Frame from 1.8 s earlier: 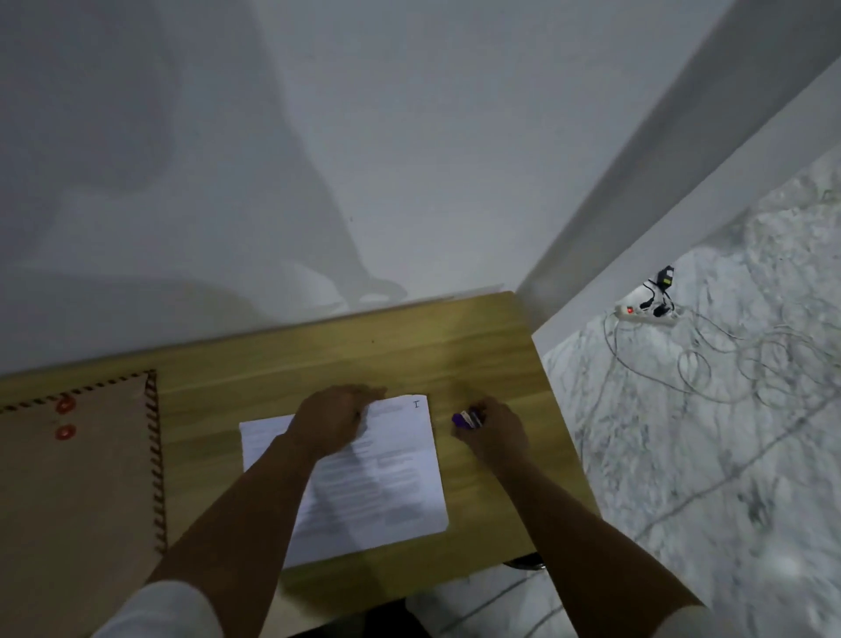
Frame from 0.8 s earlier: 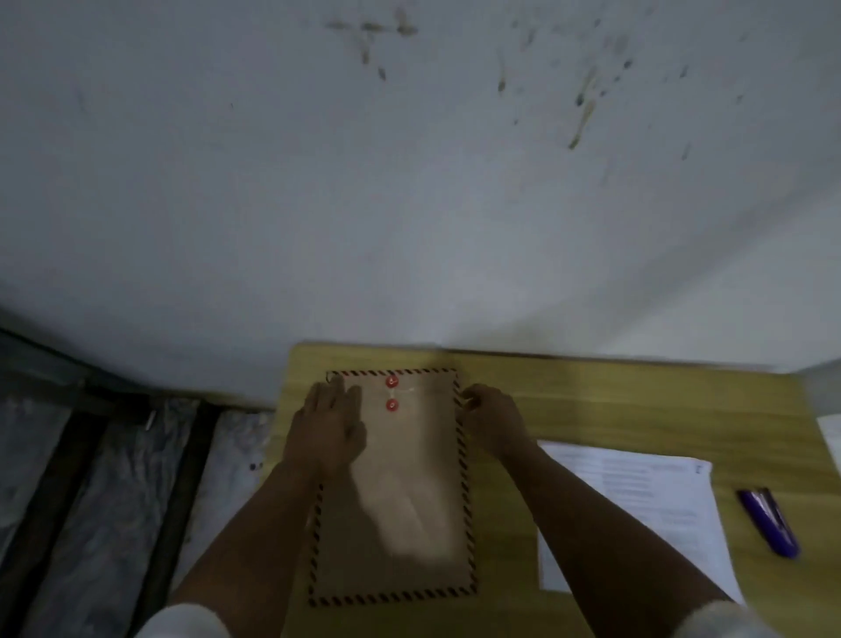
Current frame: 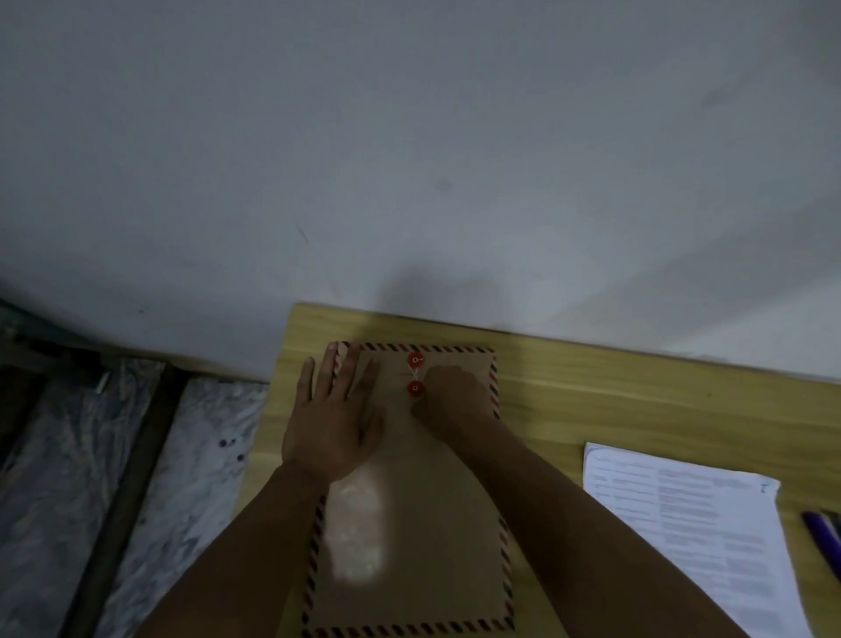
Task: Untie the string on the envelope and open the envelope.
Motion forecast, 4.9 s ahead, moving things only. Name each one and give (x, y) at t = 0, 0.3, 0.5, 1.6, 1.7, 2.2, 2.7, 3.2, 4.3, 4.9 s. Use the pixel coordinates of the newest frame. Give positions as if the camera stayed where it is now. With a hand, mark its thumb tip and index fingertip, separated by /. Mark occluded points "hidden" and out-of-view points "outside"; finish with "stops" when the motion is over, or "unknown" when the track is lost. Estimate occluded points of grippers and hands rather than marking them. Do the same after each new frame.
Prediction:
right hand: (423, 393)/(427, 391) (395, 365)/(400, 369) (391, 351)/(398, 356) (449, 385)/(451, 390) (467, 369)/(468, 381) (398, 307)/(399, 325) (425, 348)/(428, 358) (411, 384)/(410, 379) (454, 390)/(455, 386) (412, 351)/(416, 357)

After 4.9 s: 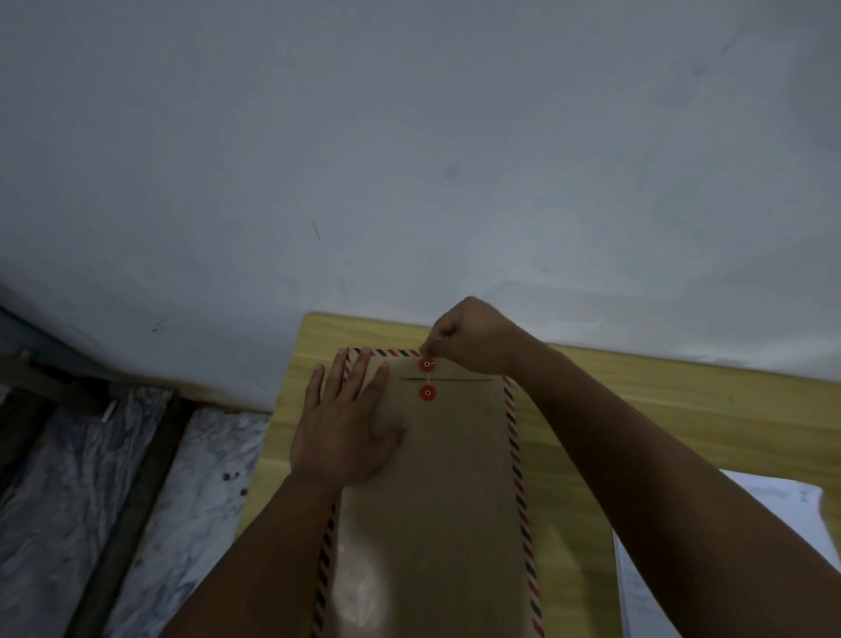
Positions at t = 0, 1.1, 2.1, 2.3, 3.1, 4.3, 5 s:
brown string-tie envelope with striped border: (428, 495) (422, 507) (428, 506) (428, 507) (427, 504) (425, 514) (416, 534)
left hand: (403, 421)/(381, 366) (407, 434)/(396, 374) (407, 433)/(393, 377) (407, 433)/(393, 379) (405, 430)/(391, 375) (412, 443)/(395, 369) (526, 514)/(486, 462)
right hand: (424, 349)/(429, 356) (478, 328)/(478, 340) (494, 331)/(494, 338) (504, 339)/(512, 351) (416, 414)/(418, 414) (482, 414)/(472, 370) (627, 494)/(609, 447)

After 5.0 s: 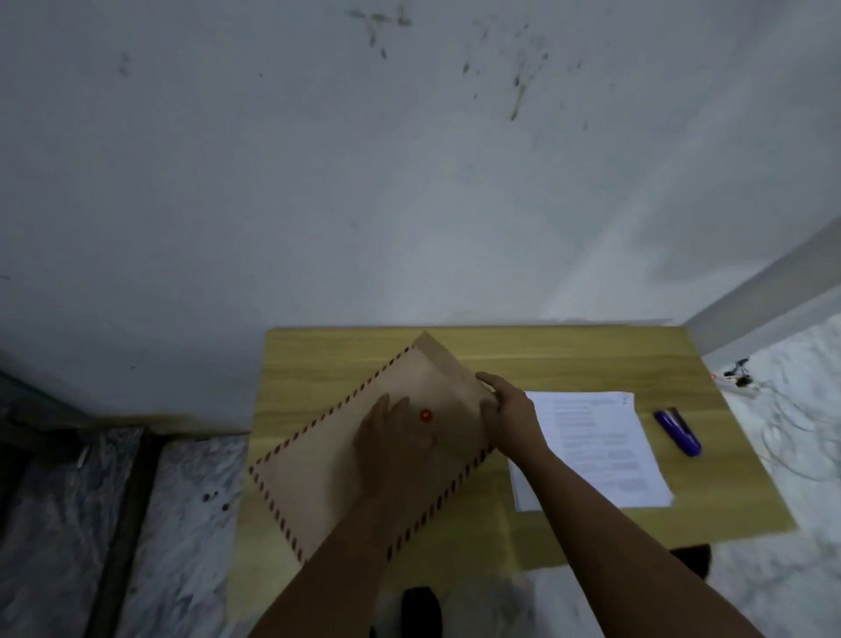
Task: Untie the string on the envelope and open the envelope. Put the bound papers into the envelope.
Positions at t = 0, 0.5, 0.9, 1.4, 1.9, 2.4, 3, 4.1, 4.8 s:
stack of printed white papers: (587, 449) (587, 449) (587, 449) (587, 449) (587, 449) (587, 449) (569, 452) (577, 455) (578, 420)
brown string-tie envelope with striped border: (365, 454) (384, 486) (427, 481) (444, 492) (457, 455) (462, 461) (459, 464) (460, 477) (446, 482)
left hand: (430, 425)/(406, 404) (478, 450)/(444, 430) (510, 434)/(467, 432) (498, 443)/(471, 425) (509, 450)/(481, 397) (496, 450)/(483, 395) (496, 445)/(486, 396) (498, 434)/(483, 393) (495, 438)/(474, 400)
right hand: (487, 401)/(477, 377) (518, 462)/(506, 429) (526, 446)/(511, 407) (525, 437)/(505, 405) (530, 425)/(526, 400) (550, 401)/(548, 393) (605, 454)/(651, 424) (640, 440)/(641, 445) (652, 399)/(637, 374)

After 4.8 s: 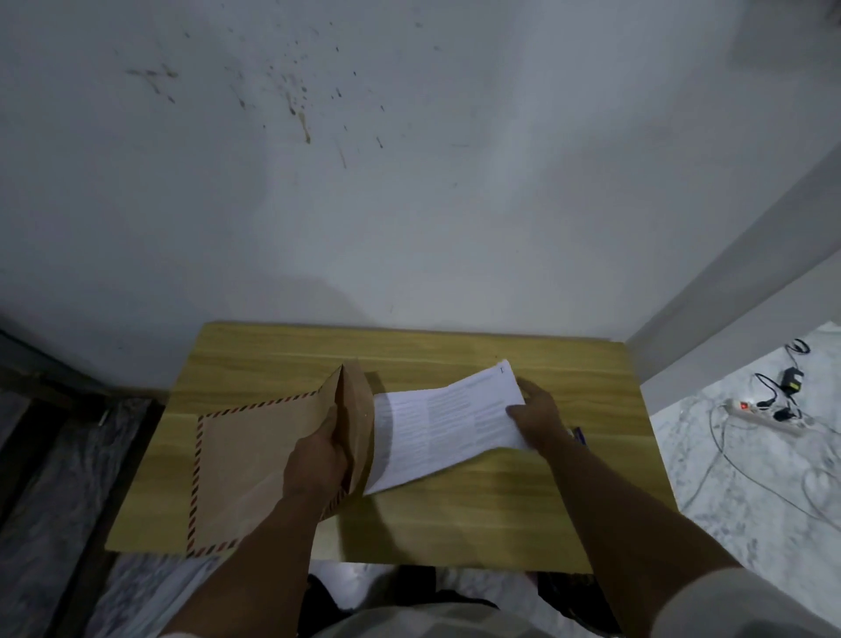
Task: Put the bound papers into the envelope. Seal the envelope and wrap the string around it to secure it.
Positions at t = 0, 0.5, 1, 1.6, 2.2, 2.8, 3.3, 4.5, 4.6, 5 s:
stack of printed white papers: (443, 428) (423, 338) (407, 364) (391, 376) (386, 400) (380, 383) hidden hidden hidden hidden
brown string-tie envelope with striped border: (273, 464) (268, 466) (268, 467) (296, 451) (302, 441) (309, 428) (318, 424) (309, 415) (302, 413) (279, 420)
left hand: (338, 432)/(327, 396) (338, 441)/(333, 405) (335, 438)/(332, 397) (366, 409)/(362, 391) (373, 401)/(361, 381) (382, 402)/(371, 366) (381, 398)/(380, 368) (260, 309)/(253, 314) (252, 314)/(241, 319) (226, 347)/(227, 343)
right hand: (510, 414)/(512, 387) (496, 306)/(485, 263) (469, 327)/(454, 284) (446, 347)/(436, 301) (401, 388)/(397, 345) (379, 397)/(382, 400) (395, 398)/(390, 404) (342, 334)/(341, 317) (355, 336)/(346, 317) (352, 353)/(338, 348)

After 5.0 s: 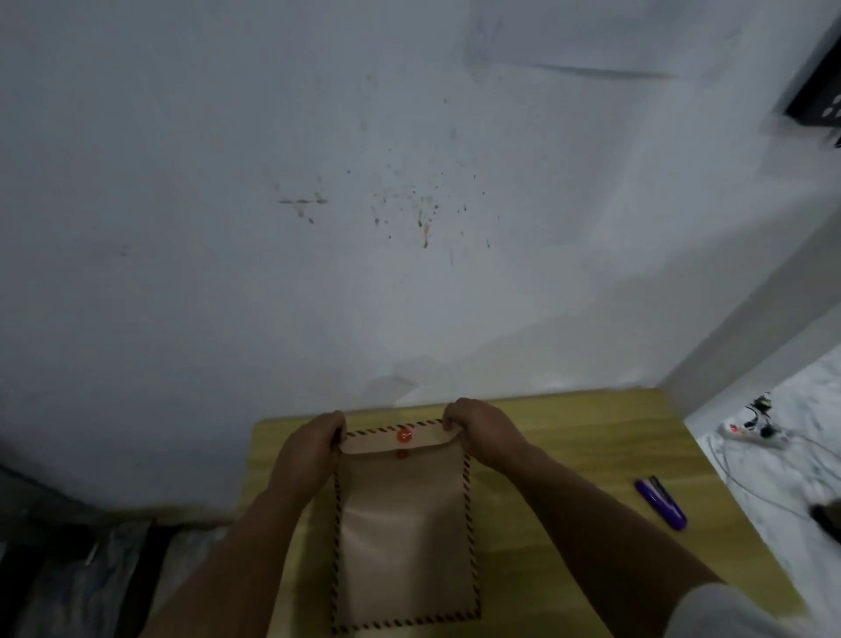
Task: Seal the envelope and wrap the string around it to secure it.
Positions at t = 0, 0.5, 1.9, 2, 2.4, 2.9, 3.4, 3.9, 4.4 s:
brown string-tie envelope with striped border: (405, 524) (391, 546) (397, 542) (396, 542) (397, 545) (399, 547) (398, 544) (397, 542) (398, 551)
left hand: (330, 450)/(336, 447) (358, 467)/(359, 448) (378, 498)/(374, 455) stops
right hand: (461, 438)/(446, 435) (419, 465)/(420, 438) (396, 452)/(398, 446) (393, 451)/(397, 442) (400, 453)/(399, 452) (388, 455)/(386, 447) (387, 464)/(391, 456) (397, 449)/(395, 452) (394, 457)/(392, 453)

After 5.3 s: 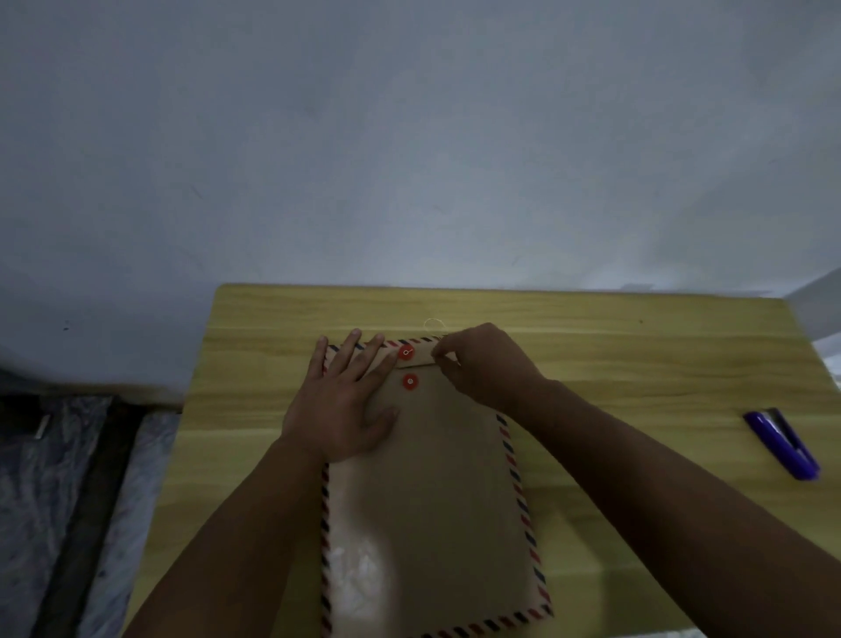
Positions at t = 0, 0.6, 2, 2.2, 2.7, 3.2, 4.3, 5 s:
left hand: (398, 406)/(394, 346) (383, 394)/(379, 350) (383, 393)/(380, 350) (383, 394)/(372, 345) (384, 395)/(372, 345) (377, 392)/(372, 343) (372, 398)/(376, 346) (371, 397)/(377, 347)
right hand: (436, 352)/(431, 350) (436, 394)/(437, 395) (416, 325)/(417, 321) (388, 340)/(391, 336) (435, 386)/(434, 385) (393, 387)/(398, 388) (423, 319)/(433, 312) (394, 366)/(403, 369)

